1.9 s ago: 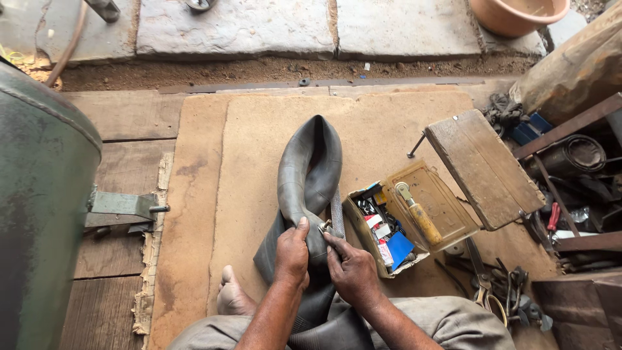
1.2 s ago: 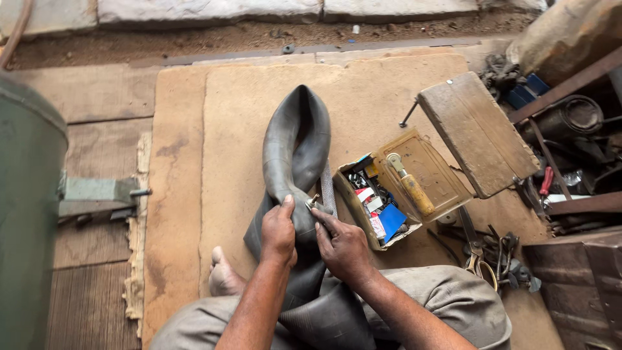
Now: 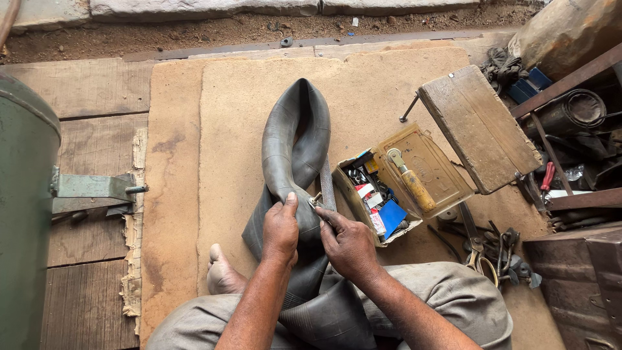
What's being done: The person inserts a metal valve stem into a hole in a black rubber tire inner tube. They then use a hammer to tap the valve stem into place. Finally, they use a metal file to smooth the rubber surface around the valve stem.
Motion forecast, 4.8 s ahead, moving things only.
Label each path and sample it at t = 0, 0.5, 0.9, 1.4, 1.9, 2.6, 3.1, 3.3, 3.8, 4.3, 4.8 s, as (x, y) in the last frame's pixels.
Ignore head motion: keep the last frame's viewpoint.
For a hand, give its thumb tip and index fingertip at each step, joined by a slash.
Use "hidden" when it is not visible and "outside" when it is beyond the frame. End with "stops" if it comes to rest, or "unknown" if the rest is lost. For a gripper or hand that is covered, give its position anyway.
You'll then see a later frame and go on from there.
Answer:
left hand: (291, 195)/(303, 206) (290, 195)/(303, 203) (300, 196)/(308, 200) (297, 197)/(304, 199) (298, 198)/(306, 199) (299, 196)/(299, 208) (298, 195)/(304, 209) (296, 194)/(303, 201) (311, 207)/(310, 204) (312, 211)/(313, 202) (313, 211)/(314, 205)
right hand: (321, 224)/(317, 210) (321, 224)/(317, 210) (321, 223)/(317, 210) (325, 217)/(321, 203) (322, 220)/(317, 208) (317, 224)/(313, 209) (324, 221)/(321, 210) (331, 214)/(331, 210) (334, 216)/(335, 215) (327, 215)/(332, 231) (326, 214)/(331, 229)

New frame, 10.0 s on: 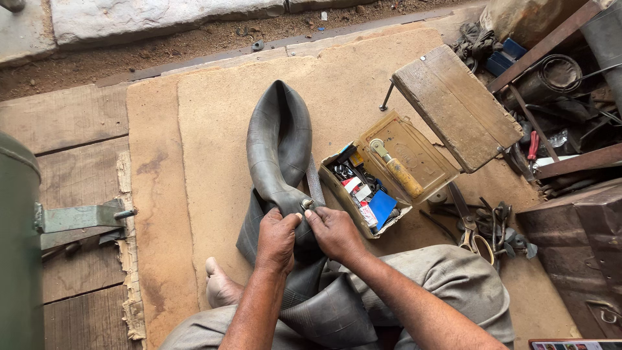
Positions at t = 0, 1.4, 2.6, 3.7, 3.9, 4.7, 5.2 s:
left hand: (300, 215)/(299, 210) (280, 204)/(285, 205) (291, 208)/(295, 213) (280, 201)/(291, 204) stops
right hand: (308, 211)/(312, 225) (309, 215)/(318, 226) (309, 212)/(312, 216) (308, 214)/(316, 228) (311, 211)/(314, 224) (305, 221)/(301, 210) (302, 224)/(298, 214)

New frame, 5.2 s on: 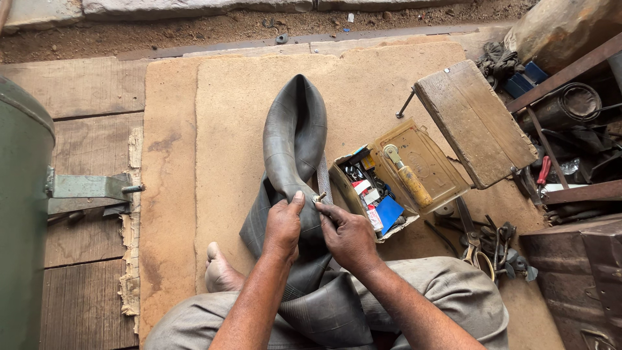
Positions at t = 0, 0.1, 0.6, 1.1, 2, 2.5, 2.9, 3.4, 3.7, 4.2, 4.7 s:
thin bent metal tool: (324, 211) (323, 210) (324, 210) (328, 210) (324, 210) (325, 208) (327, 208) (324, 210) (327, 211) (350, 207) (370, 203)
right hand: (320, 216)/(317, 206) (321, 217)/(317, 207) (322, 217)/(319, 208) (330, 216)/(324, 205) (326, 219)/(320, 206) (325, 213)/(320, 202) (327, 213)/(320, 203) (325, 217)/(321, 207) (326, 214)/(319, 207) (336, 209)/(333, 184) (347, 196)/(333, 193)

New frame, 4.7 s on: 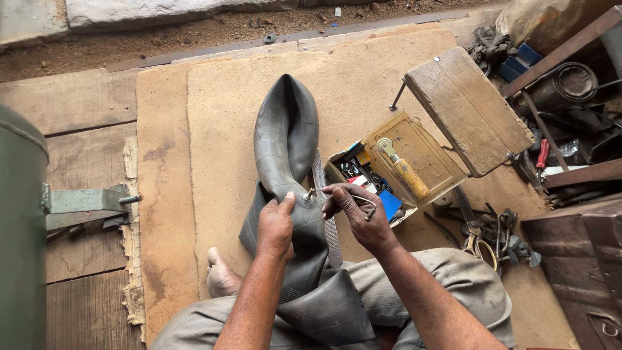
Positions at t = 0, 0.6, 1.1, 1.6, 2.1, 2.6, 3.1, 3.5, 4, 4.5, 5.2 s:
thin bent metal tool: (362, 199) (348, 191) (346, 192) (343, 194) (343, 196) (344, 194) (344, 192) (343, 196) (344, 195) (338, 201) (339, 203)
left hand: (291, 192)/(297, 194) (302, 202)/(300, 203) (302, 206)/(304, 201) (303, 206)/(304, 201) (302, 208)/(303, 203) (304, 207)/(306, 202) (303, 207)/(306, 201) (308, 207)/(310, 206) (304, 209)/(310, 202) (307, 209)/(309, 209) (307, 207)/(309, 204)
right hand: (337, 194)/(324, 191) (332, 196)/(326, 189) (328, 199)/(324, 197) (326, 199)/(322, 198) (324, 202)/(321, 200) (328, 200)/(324, 198) (326, 198)/(322, 197) (325, 202)/(323, 200) (326, 199)/(322, 197) (321, 203)/(322, 200) (321, 203)/(321, 199)

